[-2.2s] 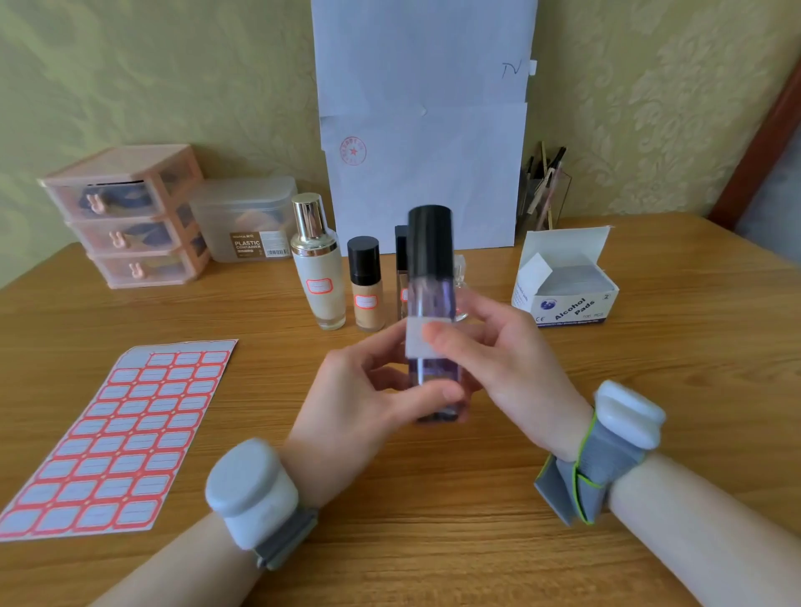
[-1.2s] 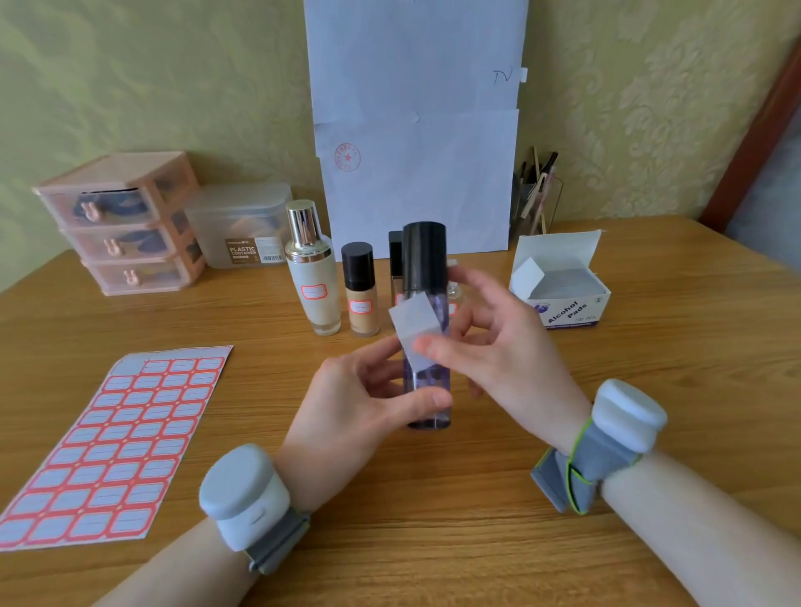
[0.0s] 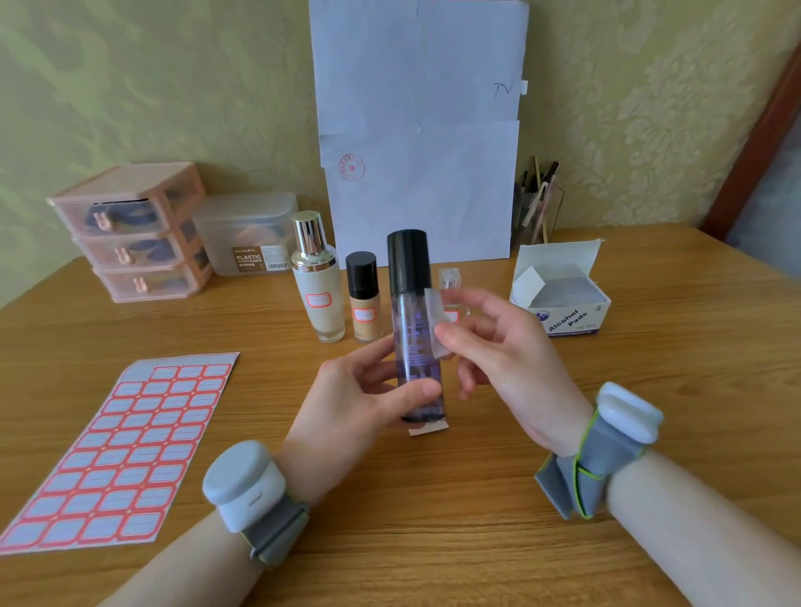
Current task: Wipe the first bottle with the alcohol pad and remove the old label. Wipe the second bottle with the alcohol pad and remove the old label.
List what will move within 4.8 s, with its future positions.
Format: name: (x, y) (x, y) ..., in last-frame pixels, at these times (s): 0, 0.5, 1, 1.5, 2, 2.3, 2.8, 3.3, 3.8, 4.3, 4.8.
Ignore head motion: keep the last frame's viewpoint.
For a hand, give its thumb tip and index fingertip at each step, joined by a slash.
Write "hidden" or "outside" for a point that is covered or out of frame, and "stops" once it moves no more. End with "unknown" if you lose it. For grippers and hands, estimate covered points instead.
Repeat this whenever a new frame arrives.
purple spray bottle with black cap: (416, 327) (380, 309) (353, 328) (278, 312) (274, 288) stops
white lotion bottle with gold cap: (318, 279) (318, 279) (318, 279) (318, 279) (318, 279) (318, 279) (317, 279) (310, 289) (353, 307) (416, 300) (404, 304)
white alcohol pad: (437, 322) (484, 358) (495, 391) hidden hidden hidden hidden hidden (496, 393) (496, 393) hidden
red-bordered label sticker: (319, 300) (319, 300) (319, 300) (319, 300) (319, 300) (319, 300) (318, 299) (309, 310) (355, 323) (421, 300) (414, 306)
left hand: (439, 388)/(428, 337) (403, 373)/(383, 317) (379, 378)/(358, 326) (313, 360)/(294, 317) (297, 332)/(280, 292) (291, 320)/(258, 284) (311, 333)/(314, 322) (308, 336)/(298, 319) (368, 357)/(347, 329) (429, 344)/(430, 325) (422, 354)/(419, 323)
right hand: (437, 327)/(433, 298) (481, 350)/(472, 344) (495, 372)/(492, 334) (401, 352)/(388, 351) (382, 334)/(369, 336) (359, 291)/(345, 290) (292, 231)/(307, 237) (287, 248)/(307, 258) (334, 232)/(337, 246) (451, 268)/(442, 261) (420, 327)/(428, 307)

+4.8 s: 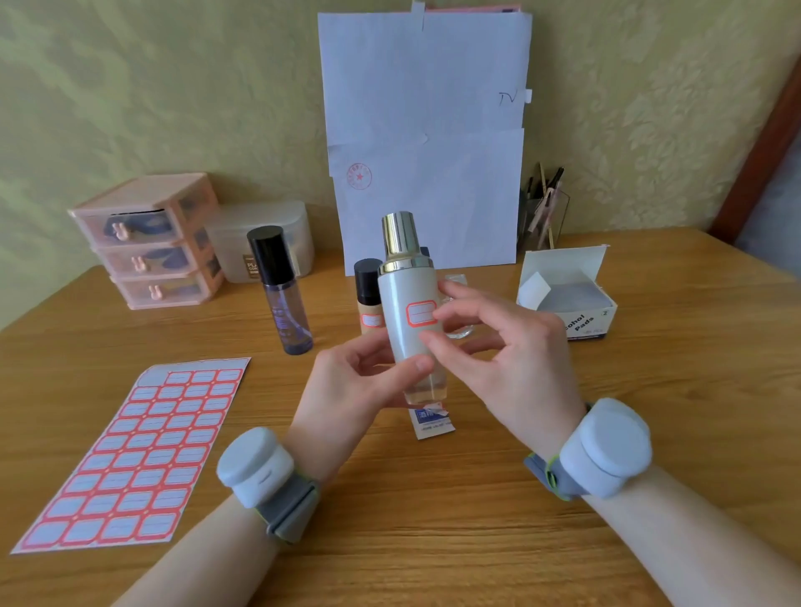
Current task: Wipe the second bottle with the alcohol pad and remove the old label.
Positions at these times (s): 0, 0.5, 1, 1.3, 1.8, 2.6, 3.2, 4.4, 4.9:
white lotion bottle with gold cap: (412, 310) (414, 320) (412, 318) (412, 317) (410, 317) (409, 322) stops
red-bordered label sticker: (422, 313) (430, 329) (428, 327) (430, 328) (427, 325) (426, 329) stops
left hand: (430, 359)/(426, 329) (438, 373)/(421, 331) (441, 372)/(425, 333) (441, 373)/(424, 331) (439, 367)/(428, 336) (434, 365)/(426, 339) (437, 370)/(426, 341) (442, 377)/(408, 338) (443, 381)/(402, 344)
right hand: (427, 333)/(435, 313) (427, 336)/(434, 326) (426, 337)/(435, 324) (425, 333)/(437, 323) (428, 331)/(439, 315) (415, 346)/(437, 320) (422, 338)/(437, 325) (424, 342)/(427, 332) (431, 351)/(435, 339)

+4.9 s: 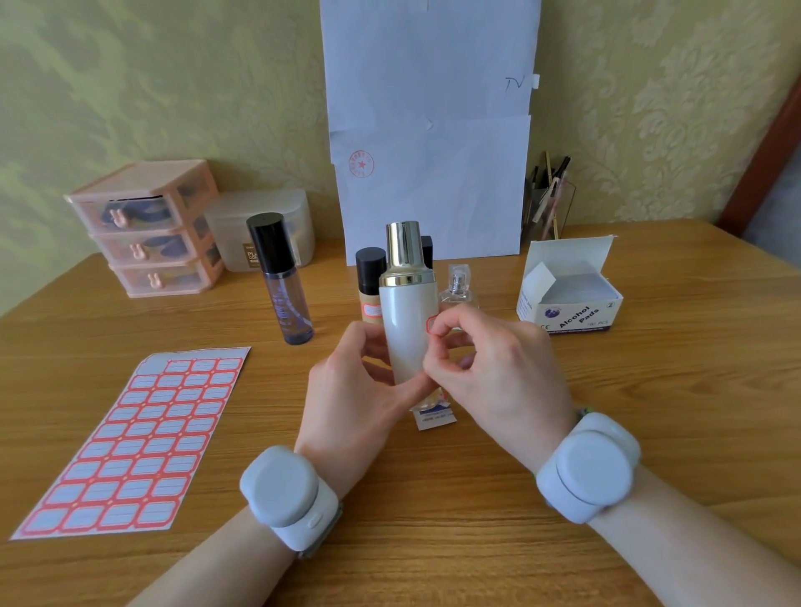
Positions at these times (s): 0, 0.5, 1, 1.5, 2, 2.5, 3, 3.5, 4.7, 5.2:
white lotion bottle with gold cap: (411, 315) (408, 315) (411, 315) (409, 318) (414, 320) (408, 318) (422, 324) (422, 328) (419, 318) (414, 319)
left hand: (445, 371)/(404, 334) (445, 369)/(405, 338) (449, 371)/(404, 337) (445, 372)/(403, 339) (448, 375)/(406, 342) (440, 366)/(413, 337) (446, 372)/(434, 341) (446, 374)/(434, 341) (443, 369)/(420, 334) (443, 368)/(404, 335)
right hand: (433, 341)/(438, 329) (429, 339)/(434, 327) (437, 336)/(442, 333) (432, 338)/(434, 335) (440, 338)/(446, 336) (419, 334)/(436, 314) (427, 331)/(445, 327) (426, 335)/(447, 319) (437, 326)/(444, 314) (426, 335)/(431, 326)

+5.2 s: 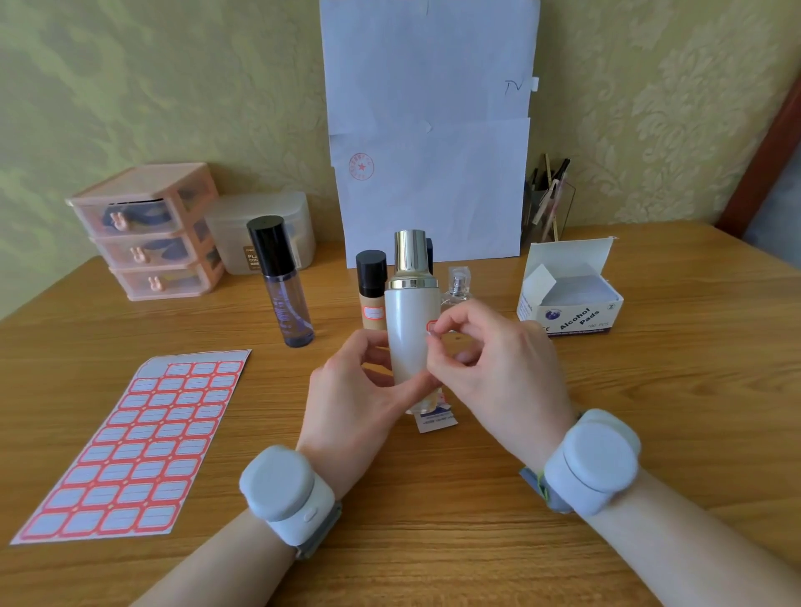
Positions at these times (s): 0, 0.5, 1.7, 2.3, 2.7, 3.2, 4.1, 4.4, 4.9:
white lotion bottle with gold cap: (414, 322) (416, 323) (412, 315) (408, 316) (408, 318) (407, 319) (379, 302) stops
red-bordered label sticker: (433, 328) (440, 329) (436, 321) (435, 318) (436, 313) (438, 308) (426, 397) stops
left hand: (444, 370)/(404, 338) (448, 375)/(403, 346) (440, 370)/(408, 335) (427, 361)/(427, 344) (425, 357)/(427, 340) (415, 352)/(431, 340) (394, 335)/(404, 324) stops
right hand: (427, 338)/(432, 328) (436, 341)/(436, 335) (436, 318)/(445, 330) (448, 315)/(445, 318) (451, 310)/(446, 316) (455, 304)/(451, 315) (421, 392)/(423, 399) (422, 403)/(425, 409) (425, 397)/(437, 401)

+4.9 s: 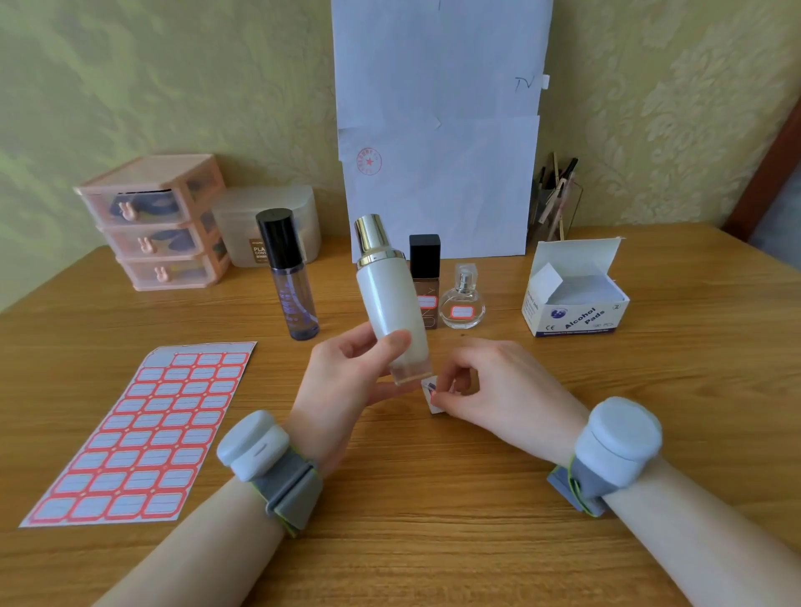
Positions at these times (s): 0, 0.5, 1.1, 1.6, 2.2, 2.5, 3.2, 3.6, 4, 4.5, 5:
white lotion bottle with gold cap: (392, 299) (421, 314) (429, 320) (439, 324) (446, 327) (451, 328) (446, 324) (441, 323) (445, 323) stops
white alcohol pad: hidden (508, 384) (495, 294) (448, 331) (469, 309) (474, 294) (452, 331) (450, 336) (464, 319) (445, 338) (472, 299)
red-bordered label sticker: (434, 390) (455, 393) stops
left hand: (406, 331)/(413, 322) (433, 351)/(446, 339) (451, 355)/(453, 336) (455, 369)/(456, 341) (465, 378)/(457, 347) (469, 383)/(462, 341) (469, 380)/(458, 344) (458, 370)/(458, 345) (467, 372)/(459, 349) (463, 376)/(459, 341) (468, 381)/(461, 348)
right hand: (430, 392)/(441, 396) (498, 349)/(497, 345) (499, 285)/(494, 287) (438, 339)/(464, 331) (461, 305)/(475, 325) (473, 294)/(481, 326) (442, 331)/(476, 331) (441, 337)/(466, 325) (457, 316)/(471, 318) (440, 333)/(470, 319) (466, 298)/(476, 322)

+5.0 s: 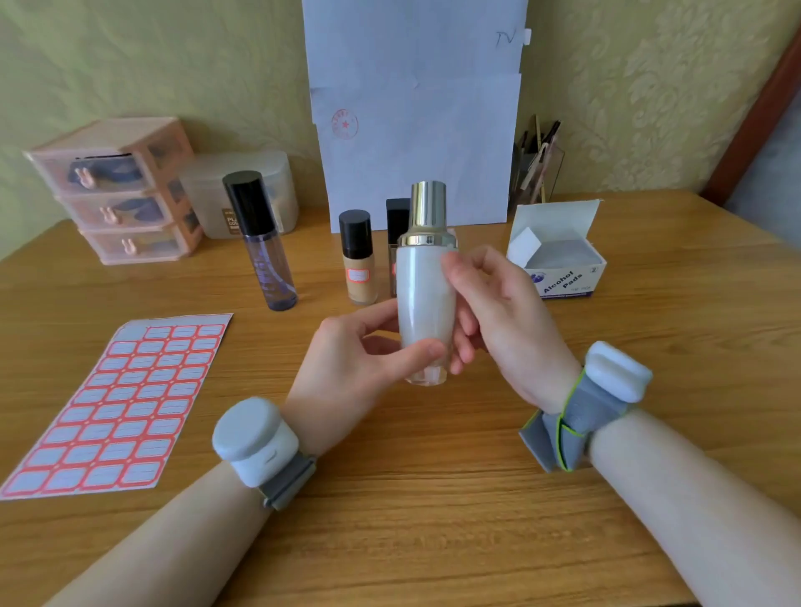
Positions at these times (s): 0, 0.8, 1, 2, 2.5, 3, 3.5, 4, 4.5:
white lotion bottle with gold cap: (427, 284) (426, 286) (415, 282) (431, 282) (426, 282) (419, 280) (405, 274) (370, 265) (303, 262)
white alcohol pad: (448, 260) (448, 261) (431, 293) (439, 265) (448, 257) (442, 263) (491, 349) (503, 356) (503, 356)
left hand: (444, 342)/(439, 311) (452, 346)/(437, 311) (425, 334)/(433, 320) (448, 353)/(442, 307) (444, 348)/(439, 308) (441, 347)/(433, 300) (433, 341)/(419, 296) (394, 329)/(382, 281) (332, 316)/(302, 278)
right hand: (442, 259)/(454, 285) (445, 259)/(454, 289) (423, 290)/(444, 282) (433, 264)/(464, 302) (449, 253)/(458, 298) (442, 257)/(448, 289) (476, 331)/(477, 335) (464, 282)/(445, 287) (335, 308)/(311, 302)

